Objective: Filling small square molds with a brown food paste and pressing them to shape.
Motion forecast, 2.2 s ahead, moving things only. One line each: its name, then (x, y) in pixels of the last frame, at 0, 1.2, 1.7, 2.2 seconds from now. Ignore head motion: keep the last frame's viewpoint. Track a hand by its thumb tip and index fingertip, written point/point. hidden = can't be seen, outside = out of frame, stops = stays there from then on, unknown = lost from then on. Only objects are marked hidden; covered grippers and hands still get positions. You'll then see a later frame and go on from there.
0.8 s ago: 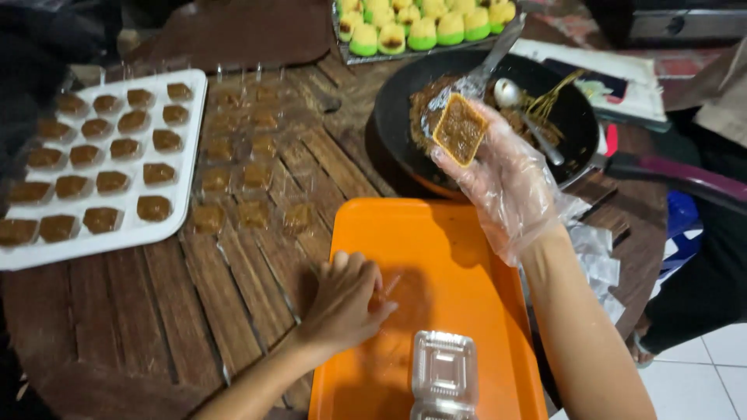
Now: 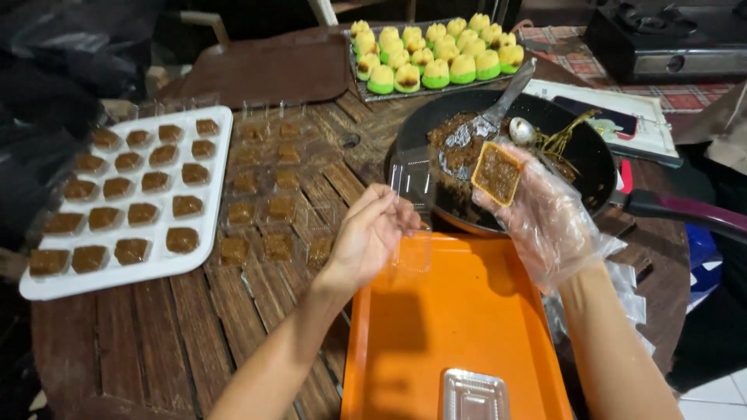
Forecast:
small yellow square mold with brown paste: (497, 174) (467, 185) (438, 206) (421, 222)
clear plastic clamshell container: (411, 213) (417, 196) (409, 192) (412, 191)
left hand: (391, 198)/(392, 201) (398, 182)/(420, 176) (387, 177)/(404, 164) (397, 183)/(416, 168)
right hand: (525, 163)/(499, 147) (484, 193)/(456, 157) (433, 228)/(432, 186) (425, 240)/(421, 200)

